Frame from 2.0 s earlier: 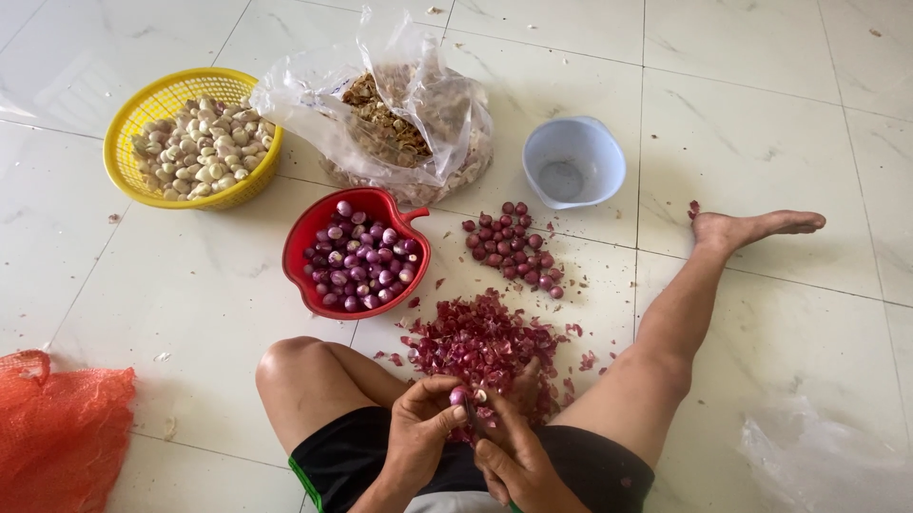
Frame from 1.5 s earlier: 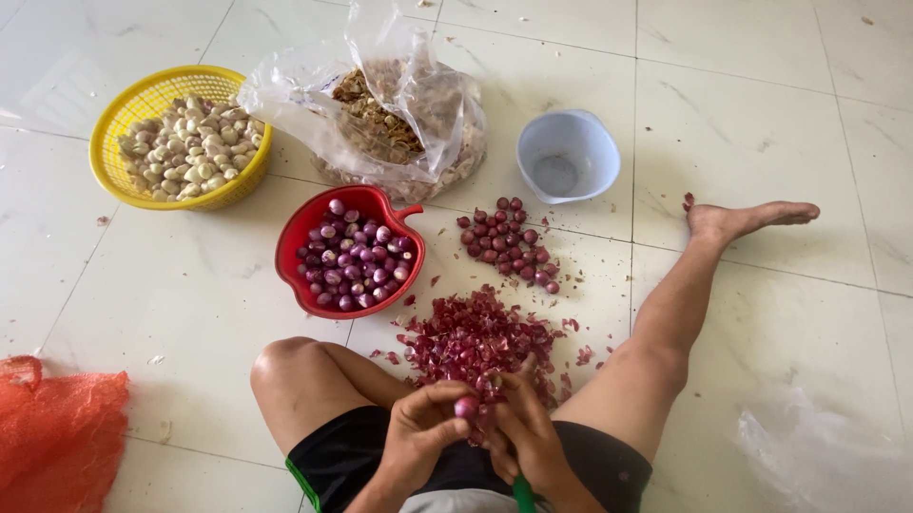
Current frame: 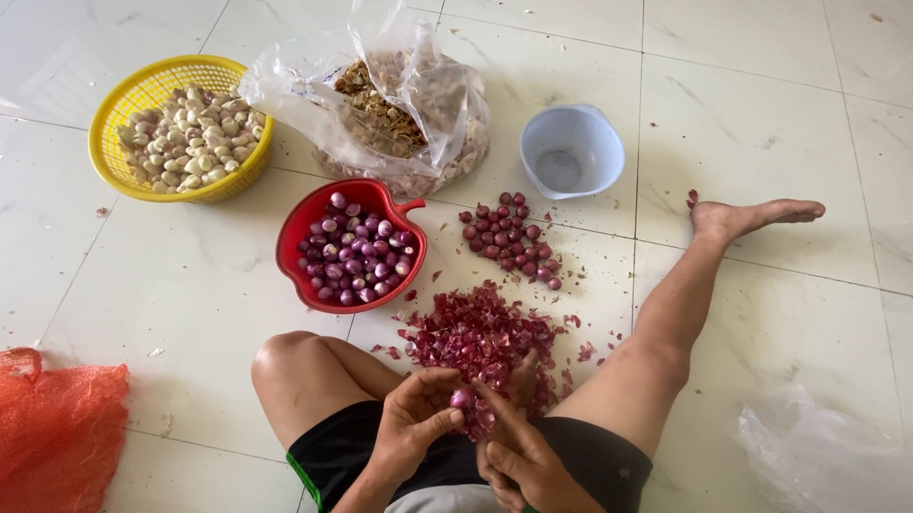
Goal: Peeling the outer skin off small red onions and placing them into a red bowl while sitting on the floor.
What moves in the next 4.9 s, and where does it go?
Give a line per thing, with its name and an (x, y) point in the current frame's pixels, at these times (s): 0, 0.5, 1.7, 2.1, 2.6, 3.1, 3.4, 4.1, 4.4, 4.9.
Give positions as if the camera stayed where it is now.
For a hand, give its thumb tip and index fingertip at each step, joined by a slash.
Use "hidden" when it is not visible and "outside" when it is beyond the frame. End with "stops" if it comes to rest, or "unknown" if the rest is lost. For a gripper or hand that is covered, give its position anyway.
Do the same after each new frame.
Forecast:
small knife with green handle: (502, 453) (503, 451) (513, 445) (494, 451) (493, 451) (488, 449) stops
right hand: (490, 445)/(476, 382) (503, 426)/(469, 388) (502, 428)/(493, 377) (484, 449)/(469, 395) (484, 448)/(470, 396) (481, 452)/(473, 392) (478, 455)/(465, 395) (487, 440)/(474, 389) (480, 454)/(469, 393) (477, 447)/(464, 395)

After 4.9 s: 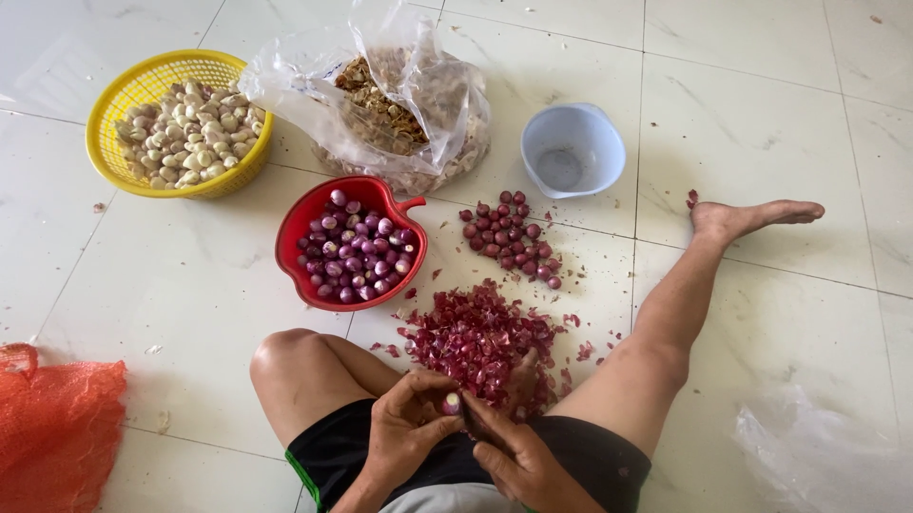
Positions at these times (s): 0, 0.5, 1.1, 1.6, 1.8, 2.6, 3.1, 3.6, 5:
left hand: (463, 426)/(453, 386) (460, 420)/(452, 382) (457, 421)/(453, 380) (461, 418)/(451, 383) (461, 419)/(450, 385) (456, 420)/(446, 384) (449, 403)/(453, 375) (447, 400)/(447, 376) (452, 408)/(448, 384)
right hand: (478, 446)/(464, 395) (476, 447)/(468, 388) (481, 437)/(468, 383) (476, 447)/(468, 386) (475, 445)/(465, 389) (494, 417)/(480, 372) (479, 442)/(469, 383) (486, 439)/(477, 381) (478, 450)/(474, 382)

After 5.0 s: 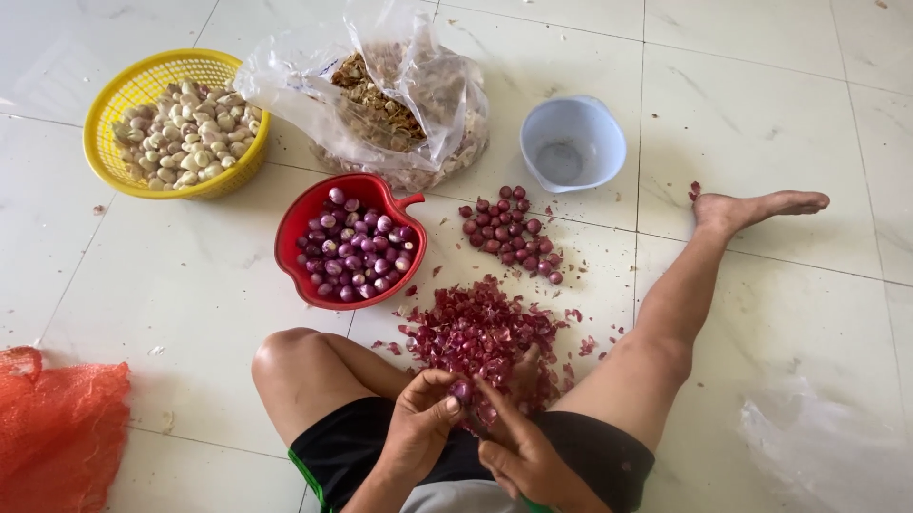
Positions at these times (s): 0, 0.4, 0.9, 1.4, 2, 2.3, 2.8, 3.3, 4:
small knife with green handle: (495, 442) (510, 448) (509, 445) (494, 444) (506, 444) (494, 440) (516, 426) (497, 422) (512, 415)
right hand: (480, 446)/(476, 378) (495, 429)/(474, 383) (494, 427)/(480, 371) (482, 437)/(470, 380) (495, 408)/(482, 364) (482, 438)/(474, 374) (506, 433)/(494, 382) (497, 432)/(475, 387) (508, 414)/(492, 371)

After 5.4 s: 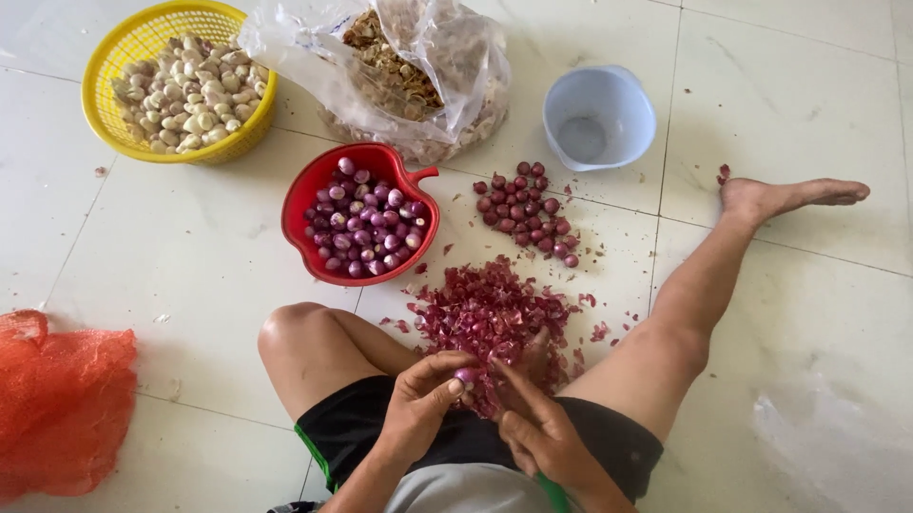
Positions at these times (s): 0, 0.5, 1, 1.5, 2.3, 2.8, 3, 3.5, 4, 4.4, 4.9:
small knife with green handle: (519, 435) (507, 435) (508, 436) (508, 431) (505, 434) (506, 434) (523, 433) (518, 431) (512, 438) (498, 434) (509, 437)
left hand: (462, 387)/(467, 361) (471, 399)/(467, 369) (469, 402)/(466, 374) (470, 401)/(464, 371) (470, 402)/(463, 366) (469, 404)/(461, 369) (466, 403)/(456, 368) (460, 398)/(454, 362) (467, 399)/(457, 367) stops
right hand: (504, 415)/(495, 359) (491, 421)/(481, 370) (494, 424)/(479, 373) (496, 415)/(485, 364) (488, 435)/(478, 376) (490, 427)/(478, 372) (506, 409)/(497, 359) (507, 402)/(500, 354) (500, 417)/(486, 364) (487, 429)/(479, 369) (498, 417)/(487, 363)

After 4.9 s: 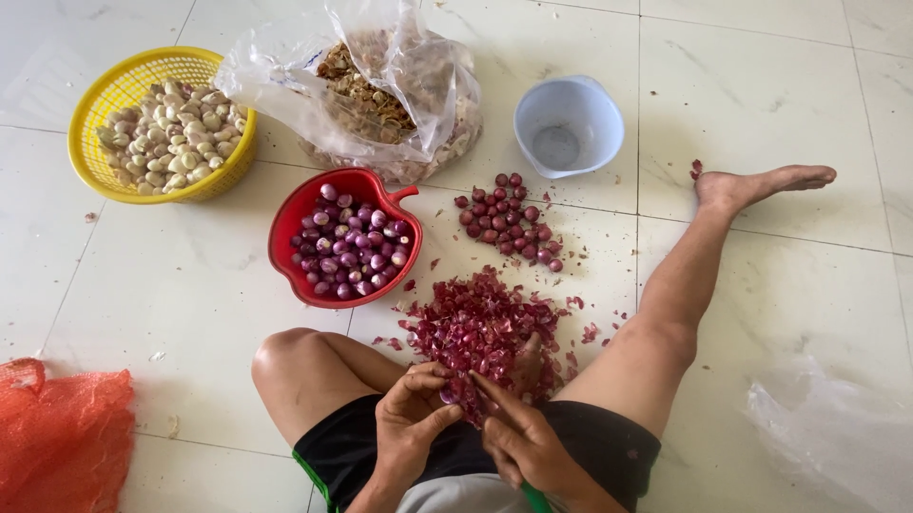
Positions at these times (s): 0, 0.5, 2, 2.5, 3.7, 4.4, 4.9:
right hand: (487, 422)/(475, 370) (487, 409)/(473, 367) (489, 409)/(477, 366) (478, 441)/(465, 381) (495, 413)/(481, 365) (481, 436)/(469, 379) (483, 435)/(473, 379)

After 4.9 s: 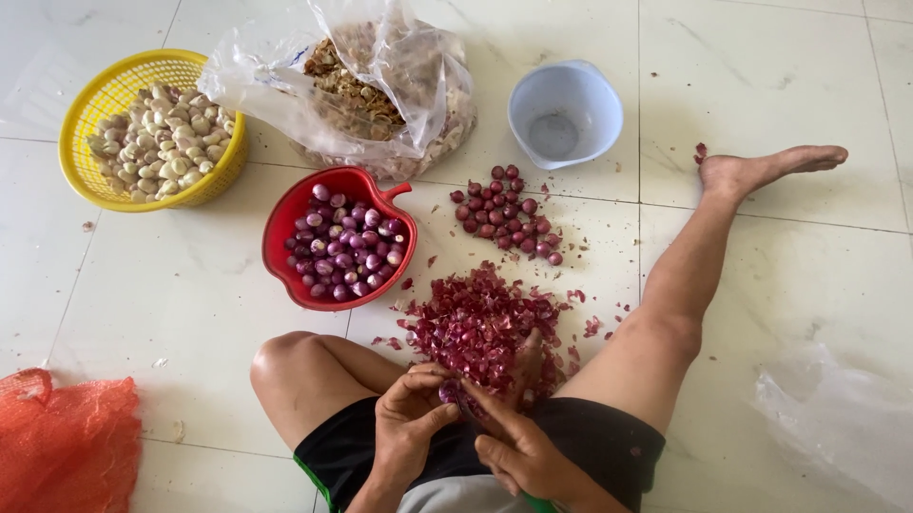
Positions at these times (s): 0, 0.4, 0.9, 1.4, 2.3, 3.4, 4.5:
small knife with green handle: (491, 443) (502, 438) (523, 411) (560, 392) (497, 423) (480, 454) (500, 452)
small red onion: (449, 393) (451, 386) (363, 292) hidden hidden hidden hidden
small red onion: (555, 258) (555, 258) (555, 258) (555, 258) (466, 375) (446, 393) (452, 405)
left hand: (456, 412)/(443, 383) (452, 404)/(440, 375) (365, 300)/(360, 287) (556, 270)/(559, 253) (475, 391)/(468, 369) (452, 411)/(444, 380) (446, 419)/(451, 388)
right hand: (479, 437)/(468, 380) (484, 422)/(473, 370) (505, 373)/(500, 335) (551, 353)/(548, 330) (489, 415)/(477, 364) (463, 449)/(457, 383) (489, 404)/(472, 375)

